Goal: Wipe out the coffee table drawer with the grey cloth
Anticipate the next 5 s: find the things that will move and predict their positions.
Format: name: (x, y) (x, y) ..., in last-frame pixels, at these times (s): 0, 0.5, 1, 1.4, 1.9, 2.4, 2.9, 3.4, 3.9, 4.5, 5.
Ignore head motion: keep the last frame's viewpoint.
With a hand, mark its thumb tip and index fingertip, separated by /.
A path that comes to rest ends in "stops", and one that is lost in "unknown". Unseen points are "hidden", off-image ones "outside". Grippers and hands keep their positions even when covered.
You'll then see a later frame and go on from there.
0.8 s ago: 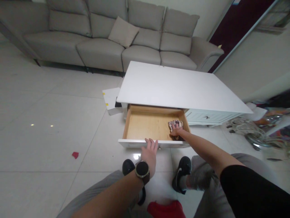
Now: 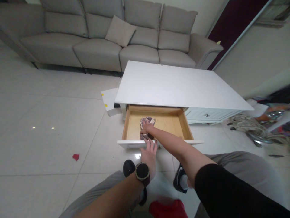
grey patterned cloth: (147, 127) (153, 126) (176, 128) (176, 129) (174, 128) (158, 127) (142, 127) stops
right hand: (140, 133)/(143, 121) (147, 131)/(148, 119) (171, 131)/(173, 120) (171, 134)/(173, 122) (167, 131)/(170, 120) unknown

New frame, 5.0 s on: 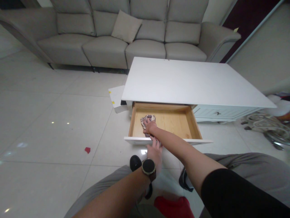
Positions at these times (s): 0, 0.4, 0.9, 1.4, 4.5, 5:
grey patterned cloth: (148, 124) (148, 124) (148, 124) (149, 124) (158, 120) (150, 118)
left hand: (157, 149)/(161, 144) (157, 149)/(161, 144) (157, 149)/(161, 145) (158, 149)/(163, 144) (159, 148)/(165, 139) (160, 150)/(166, 146)
right hand: (143, 131)/(143, 121) (143, 131)/(143, 121) (143, 131)/(143, 121) (143, 130)/(144, 120) (153, 122)/(155, 114) unknown

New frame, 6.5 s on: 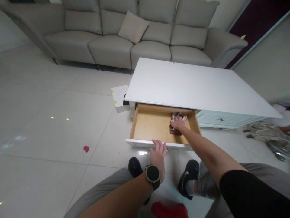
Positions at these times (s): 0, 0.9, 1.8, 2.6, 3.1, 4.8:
grey patterned cloth: (178, 123) (185, 125) (184, 130) (184, 131) (184, 131) (170, 128)
right hand: (172, 122)/(175, 117) (182, 130)/(181, 120) (180, 138)/(181, 125) (179, 136)/(181, 125) (179, 136)/(181, 125) (164, 131)/(167, 121)

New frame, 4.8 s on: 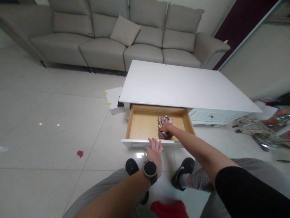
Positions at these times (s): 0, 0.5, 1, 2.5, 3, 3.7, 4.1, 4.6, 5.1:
grey patterned cloth: (165, 127) (154, 124) (143, 121) (178, 123) (139, 127) (162, 123) (143, 125) (180, 127) (179, 127)

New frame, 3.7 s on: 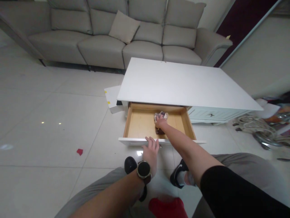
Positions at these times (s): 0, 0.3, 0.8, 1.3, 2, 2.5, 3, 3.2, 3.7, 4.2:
grey patterned cloth: (160, 122) (142, 124) (179, 125) stops
right hand: (156, 125)/(156, 117) (140, 130)/(138, 120) (172, 129)/(174, 118) unknown

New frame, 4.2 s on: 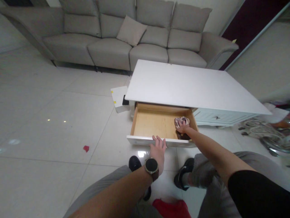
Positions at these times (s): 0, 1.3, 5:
grey patterned cloth: (182, 127) (174, 112) (142, 113)
right hand: (176, 130)/(178, 121) (168, 116)/(164, 116) (149, 108)/(153, 107)

